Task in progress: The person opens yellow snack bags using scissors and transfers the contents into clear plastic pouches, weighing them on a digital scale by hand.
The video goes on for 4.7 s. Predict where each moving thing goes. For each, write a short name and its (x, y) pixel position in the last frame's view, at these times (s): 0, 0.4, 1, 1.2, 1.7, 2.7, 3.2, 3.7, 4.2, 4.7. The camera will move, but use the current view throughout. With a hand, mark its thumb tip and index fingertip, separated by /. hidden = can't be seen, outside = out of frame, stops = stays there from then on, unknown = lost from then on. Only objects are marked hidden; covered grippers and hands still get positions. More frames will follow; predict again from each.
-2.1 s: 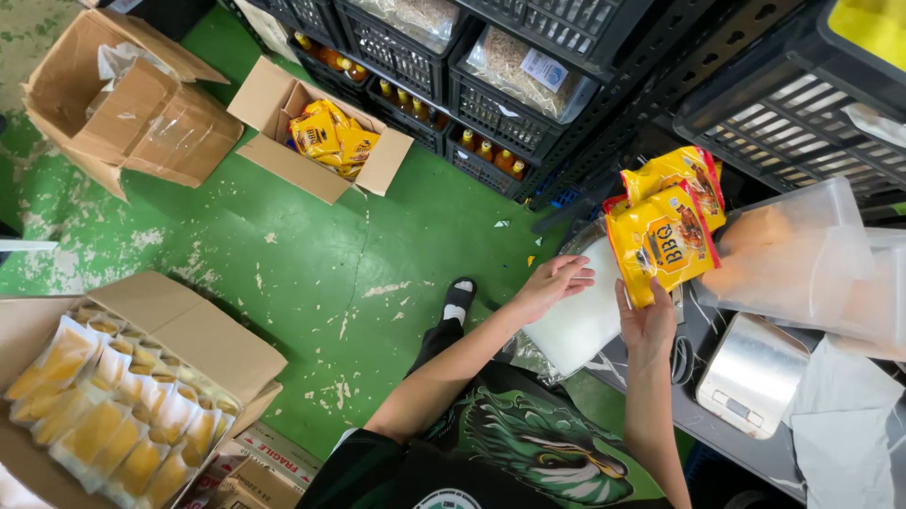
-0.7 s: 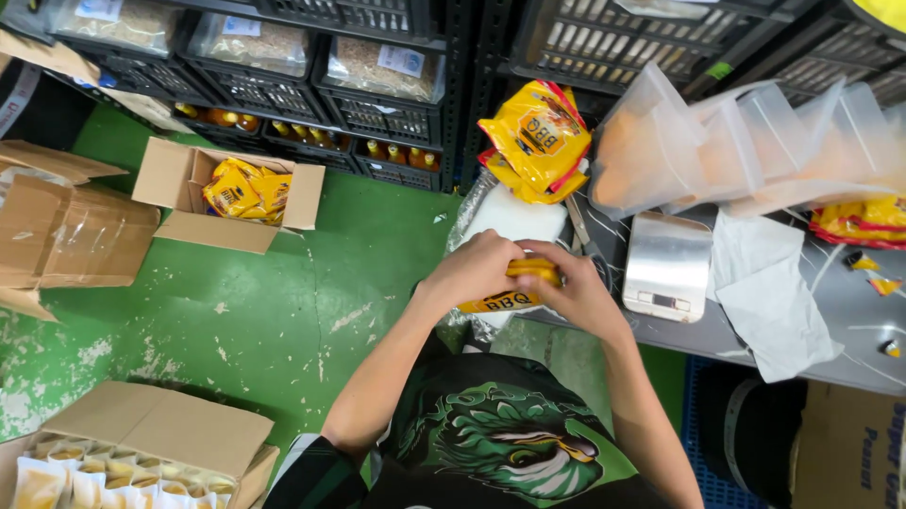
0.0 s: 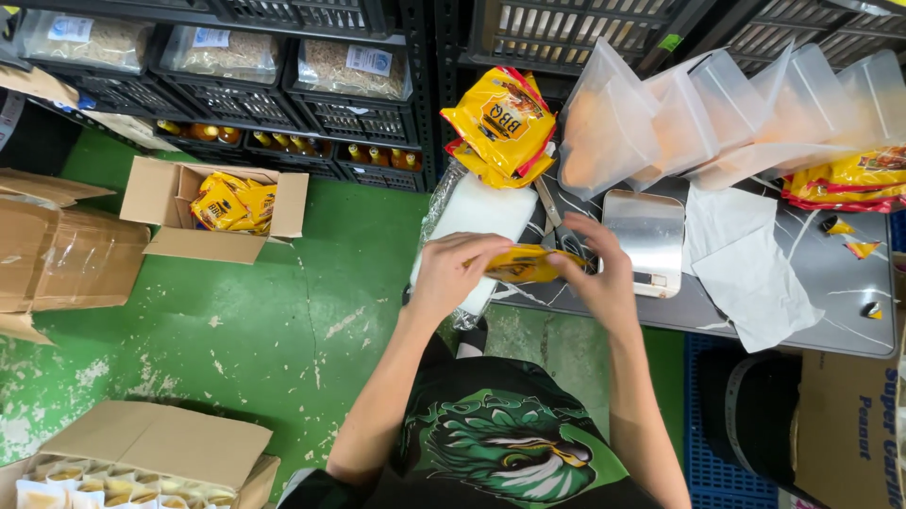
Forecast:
yellow BBQ snack bag: (524, 263) (476, 233) (511, 249) (522, 270) (537, 284) (395, 316) (449, 285) (440, 234) (446, 213) (463, 230)
gray-handled scissors: (555, 223) (555, 223) (555, 223) (555, 223) (555, 223) (555, 223) (555, 223) (553, 228) (545, 256) (528, 279)
left hand: (501, 249)/(513, 245) (517, 254)/(487, 204) (520, 261)/(522, 220) (516, 257)/(521, 253) (527, 270)/(531, 270) (398, 310)/(390, 321) (396, 313)/(399, 226) (434, 236)/(424, 238) (446, 203)/(433, 211) (467, 218)/(452, 223)
right hand: (547, 259)/(564, 224) (514, 234)/(500, 228) (540, 244)/(528, 239) (551, 247)/(537, 244) (545, 269)/(543, 265) (393, 301)/(407, 308) (481, 257)/(483, 266) (547, 270)/(551, 246) (535, 286)/(556, 260) (518, 330)/(537, 288)

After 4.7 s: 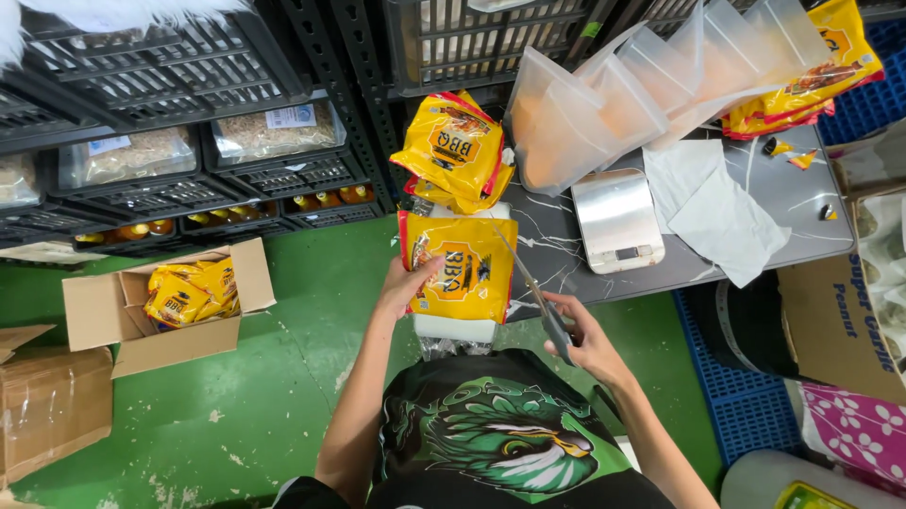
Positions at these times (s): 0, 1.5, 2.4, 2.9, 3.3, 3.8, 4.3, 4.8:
yellow BBQ snack bag: (457, 266) (468, 286) (461, 272) (498, 248) (505, 245) (523, 269) (510, 266) (565, 190)
gray-handled scissors: (541, 300) (558, 303) (559, 248) (710, 314) stops
left hand: (460, 256)/(443, 261) (459, 272)/(440, 269) (439, 265)/(432, 266) (483, 273)/(466, 259) (548, 291)/(523, 284) (587, 307)/(547, 301) (574, 304)/(544, 309) (646, 326)/(562, 300)
right hand: (544, 346)/(545, 297) (556, 339)/(550, 301) (543, 279)/(549, 255) (547, 287)/(522, 266) (533, 241)/(517, 240) (520, 240)/(501, 270) (521, 248)/(496, 275) (602, 187)/(563, 210)

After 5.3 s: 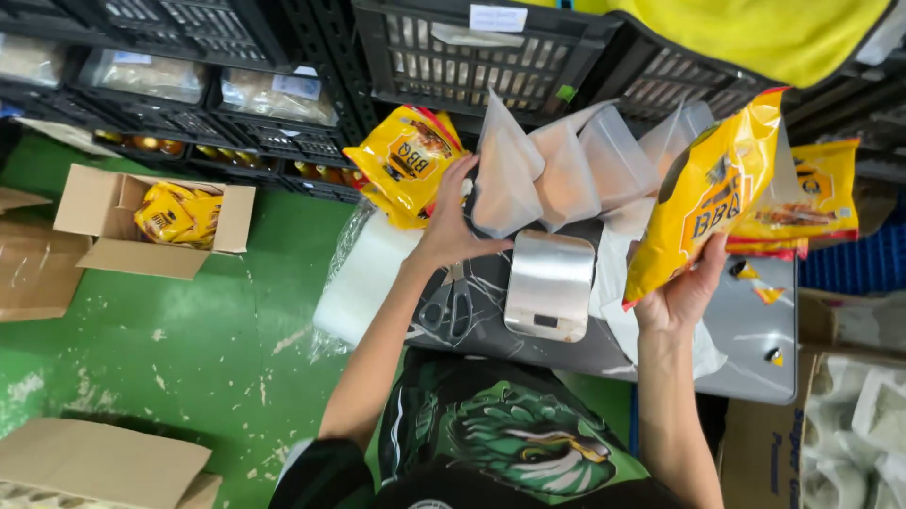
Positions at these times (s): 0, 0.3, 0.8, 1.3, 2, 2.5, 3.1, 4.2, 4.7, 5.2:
yellow BBQ snack bag: (705, 198) (688, 222) (624, 208) (626, 217) (645, 233) (654, 244) (664, 258) (709, 293) (683, 268) (698, 267)
clear plastic pouch with orange powder: (507, 177) (518, 165) (521, 200) (533, 220) (551, 242) (557, 248) (564, 256) (580, 272) (589, 271) (596, 271)
left hand: (513, 246)/(477, 158) (553, 225)/(511, 127) (539, 239)/(530, 152) (554, 252)/(549, 171) (577, 271)/(565, 190) (589, 280)/(577, 204) (596, 287)/(589, 218) (613, 300)/(616, 251) (624, 305)/(612, 234) (628, 321)/(614, 233)
right hand: (724, 237)/(689, 208) (704, 253)/(671, 229) (640, 234)/(646, 213) (615, 255)/(648, 225) (634, 266)/(673, 239) (650, 275)/(683, 252) (663, 287)/(695, 270) (704, 309)/(739, 284) (698, 291)/(684, 271) (713, 296)/(685, 275)

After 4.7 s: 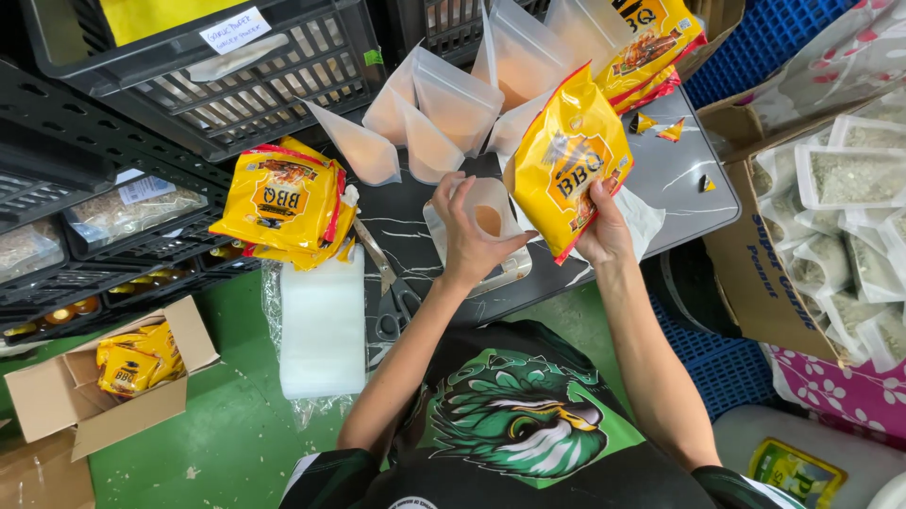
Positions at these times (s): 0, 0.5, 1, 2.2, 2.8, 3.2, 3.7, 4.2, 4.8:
yellow BBQ snack bag: (572, 163) (580, 157) (626, 155) (580, 155) (585, 146) (576, 144) (593, 150) stops
left hand: (533, 230)/(476, 177) (542, 243)/(475, 176) (417, 223)/(425, 249) (531, 230)/(476, 206) (530, 230)/(479, 200) (533, 239)/(472, 190) (436, 210)/(438, 224) (413, 215)/(437, 225) (494, 174)/(493, 157)
right hand: (595, 177)/(576, 164) (607, 175)/(574, 170) (637, 184)/(610, 176) (569, 205)/(594, 162) (581, 197)/(601, 154) (580, 188)/(578, 167) (611, 190)/(582, 177) (613, 193)/(590, 178) (578, 200)/(603, 162)

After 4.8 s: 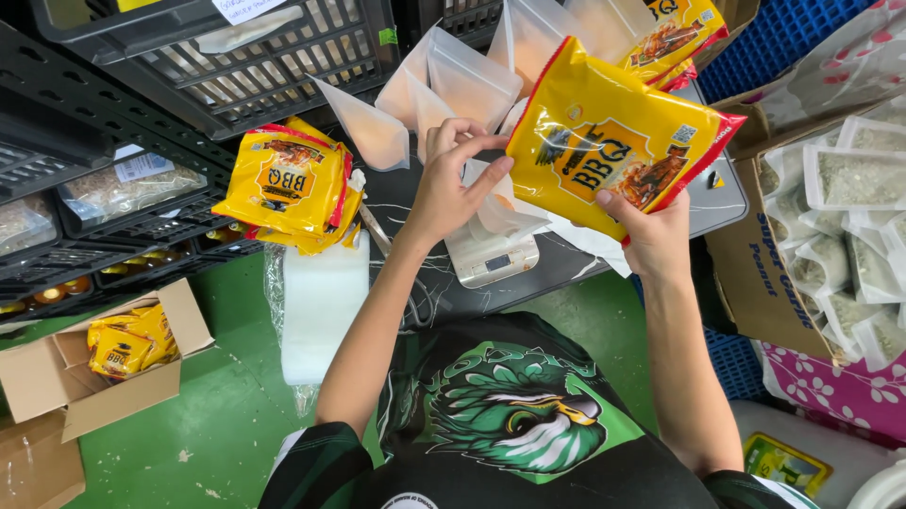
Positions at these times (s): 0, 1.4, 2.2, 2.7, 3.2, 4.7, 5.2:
yellow BBQ snack bag: (614, 144) (584, 150) (579, 151) (584, 150) (608, 142) (603, 144) (596, 146)
left hand: (510, 161)/(509, 144) (506, 168)/(500, 168) (505, 167)/(500, 165) (507, 164)/(501, 164) (483, 140)/(480, 144) (510, 174)/(502, 172) (507, 175)/(498, 177)
right hand: (593, 191)/(621, 153) (578, 208)/(604, 161) (575, 208)/(598, 165) (580, 204)/(604, 164) (593, 176)/(599, 160) (583, 190)/(614, 149) (576, 204)/(606, 159)

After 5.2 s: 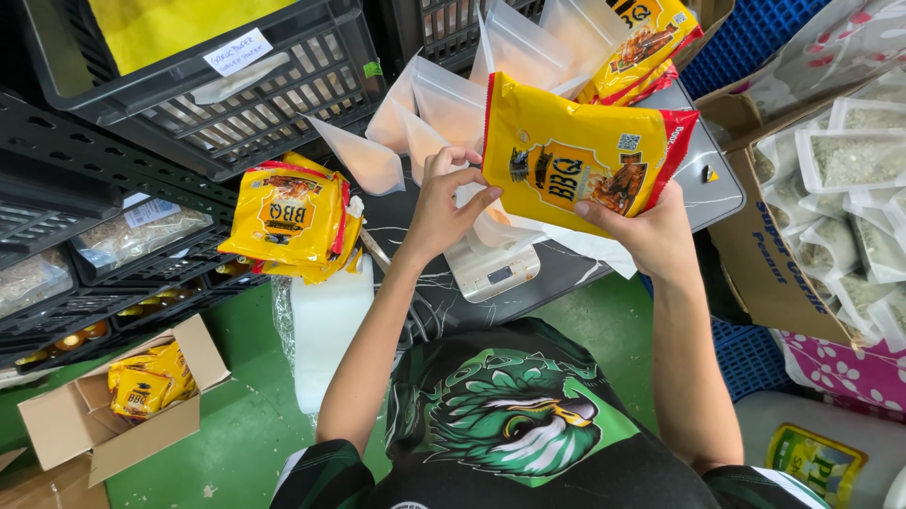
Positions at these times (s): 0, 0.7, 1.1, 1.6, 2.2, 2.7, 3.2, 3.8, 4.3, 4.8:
yellow BBQ snack bag: (583, 157) (578, 154) (576, 152) (572, 153) (563, 158) (578, 151) (603, 146) (614, 133) (371, 251) (383, 262)
left hand: (501, 191)/(492, 193) (500, 191)/(493, 193) (498, 191)/(491, 192) (498, 192)/(492, 192) (497, 192)/(492, 192) (498, 191)/(491, 188) (475, 184)/(468, 179) (416, 228)/(430, 238) (324, 292)/(337, 266) (325, 324)/(349, 287)
right hand: (570, 214)/(595, 168) (574, 211)/(592, 166) (571, 206)/(591, 162) (570, 207)/(589, 161) (569, 212)/(591, 169) (567, 202)/(588, 161) (609, 180)/(590, 177) (635, 171)/(598, 167) (407, 240)/(384, 268) (392, 266)/(409, 254)

